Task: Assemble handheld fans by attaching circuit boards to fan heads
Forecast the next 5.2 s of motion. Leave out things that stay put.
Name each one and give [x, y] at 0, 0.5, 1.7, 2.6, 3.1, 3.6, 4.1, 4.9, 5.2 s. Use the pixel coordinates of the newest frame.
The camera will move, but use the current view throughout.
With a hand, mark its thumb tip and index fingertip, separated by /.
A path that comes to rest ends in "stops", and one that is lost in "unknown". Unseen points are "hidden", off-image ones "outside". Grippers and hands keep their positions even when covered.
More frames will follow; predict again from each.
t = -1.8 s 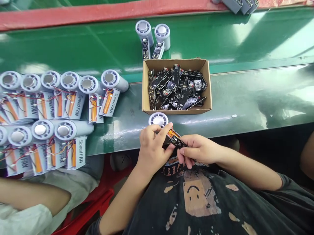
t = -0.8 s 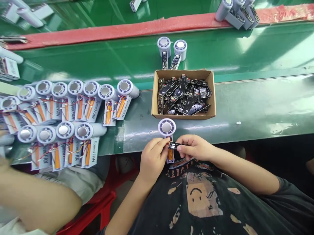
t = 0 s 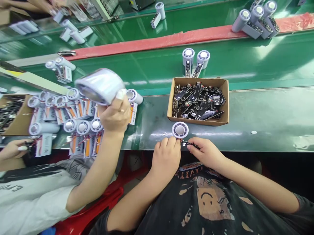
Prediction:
lavender handheld fan: [181, 135] [180, 139] [178, 145] [187, 145] [185, 142] [184, 142] [215, 171] stops
black circuit board: [189, 144] [191, 142] [190, 140] [199, 145] [192, 142] [196, 140] [201, 136] stops
lavender handheld fan: [102, 89] [102, 89] [102, 89] [102, 89] [102, 89] [102, 89] [194, 111] [309, 101] [237, 141]
left hand: [177, 144]/[179, 143] [175, 152]/[179, 140] [170, 142]/[179, 130] [185, 147]/[189, 138] [188, 144]/[186, 139] [190, 155]/[193, 138] [204, 141]/[214, 121] [209, 159]/[209, 116] [208, 153]/[210, 133]
right hand: [188, 145]/[188, 149] [188, 143]/[188, 146] [189, 142]/[187, 143] [198, 145]/[193, 142] [197, 146]/[189, 141] [200, 142]/[195, 137] [216, 125]/[235, 84] outside [262, 170]/[294, 92]

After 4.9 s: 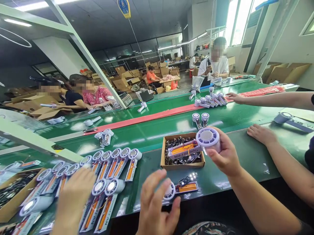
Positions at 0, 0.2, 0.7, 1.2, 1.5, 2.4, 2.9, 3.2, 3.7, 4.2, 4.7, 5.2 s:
lavender handheld fan: [179, 189] [179, 189] [179, 189] [179, 189] [179, 189] [177, 182] [170, 183] [173, 182] [177, 182] [176, 185] [174, 179] [173, 181]
black circuit board: [187, 180] [187, 180] [187, 180] [187, 180] [187, 180] [188, 183] [186, 181] [184, 181] [185, 186] [184, 189] [188, 182] [182, 184]
lavender handheld fan: [199, 143] [187, 165] [174, 171] [195, 170] [258, 100] stops
left hand: [184, 185]/[177, 156] [184, 182]/[184, 168] [180, 183]/[179, 174] [197, 172]/[191, 155] [189, 174]/[187, 154] [178, 194]/[180, 189] [181, 200]/[182, 188] [181, 199]/[182, 187] [176, 192]/[177, 184] [173, 192]/[177, 188] [179, 193]/[180, 187] [175, 194]/[176, 183]
right hand: [205, 149]/[204, 130] [192, 173]/[192, 141] [199, 170]/[183, 172] [203, 176]/[194, 176] [222, 193]/[217, 188] [187, 186]/[181, 181] [185, 184]/[181, 182] [186, 181]/[181, 180] [188, 189]/[181, 183] [190, 191]/[182, 185] [187, 184]/[180, 179] [188, 185]/[181, 181]

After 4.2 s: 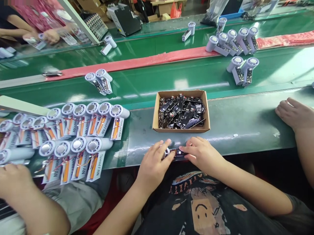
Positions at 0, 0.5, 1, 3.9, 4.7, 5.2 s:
lavender handheld fan: [173, 154] [172, 149] [172, 151] [174, 155] [184, 149] [199, 144]
black circuit board: [180, 153] [187, 148] [180, 149] [183, 152] [197, 150] [213, 148]
left hand: [168, 156]/[173, 153] [174, 159]/[176, 152] [170, 160]/[171, 149] unknown
right hand: [186, 156]/[178, 149] [184, 150]/[177, 144] [185, 150]/[177, 147] [186, 158]/[185, 148] [197, 154]/[193, 148] [213, 145]/[210, 136]

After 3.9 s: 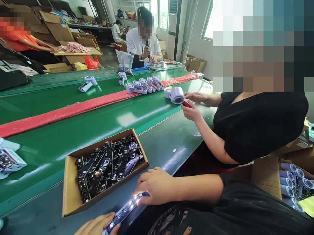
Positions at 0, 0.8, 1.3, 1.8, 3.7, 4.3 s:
lavender handheld fan: [118, 220] [134, 198] [142, 182] [127, 195] stops
black circuit board: [130, 205] [147, 189] [155, 177] [150, 184] stops
lavender handheld fan: [180, 98] [180, 98] outside [111, 193] [125, 179] [125, 183]
right hand: [133, 210]/[131, 197] [148, 192]/[142, 188] [152, 175]/[148, 166] outside unknown

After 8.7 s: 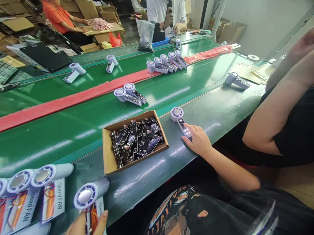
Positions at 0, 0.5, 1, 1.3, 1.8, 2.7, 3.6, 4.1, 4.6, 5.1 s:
lavender handheld fan: hidden hidden hidden [110, 193] [121, 194] [147, 171] [146, 171] [143, 171] [143, 179] [143, 178]
black circuit board: hidden hidden hidden hidden hidden hidden [23, 223] [140, 194] [130, 196] [124, 198]
right hand: [183, 136]/[183, 124] [182, 136]/[182, 124] [180, 144]/[180, 130] [150, 194]/[142, 188] [140, 188]/[136, 177] [162, 174]/[157, 167] [160, 168]/[155, 168] [149, 173]/[151, 174] [142, 187]/[140, 188] [141, 189]/[136, 186]

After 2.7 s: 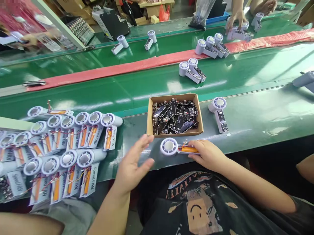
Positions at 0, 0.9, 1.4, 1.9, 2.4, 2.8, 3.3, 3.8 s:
black circuit board: hidden [115, 144] [169, 163] [163, 160] [158, 159] [159, 164] [159, 164] [159, 161]
left hand: [156, 155]/[151, 135] [128, 145]/[123, 139] [177, 163]/[177, 156] [175, 160]/[172, 159] [170, 158]/[169, 159] [167, 160]/[167, 159] stops
right hand: [189, 155]/[186, 148] [192, 150]/[187, 148] [180, 150]/[181, 151] [174, 158]/[172, 158] [173, 159]/[169, 155] [169, 160]/[167, 156] [171, 156]/[172, 159] [171, 156]/[171, 158]

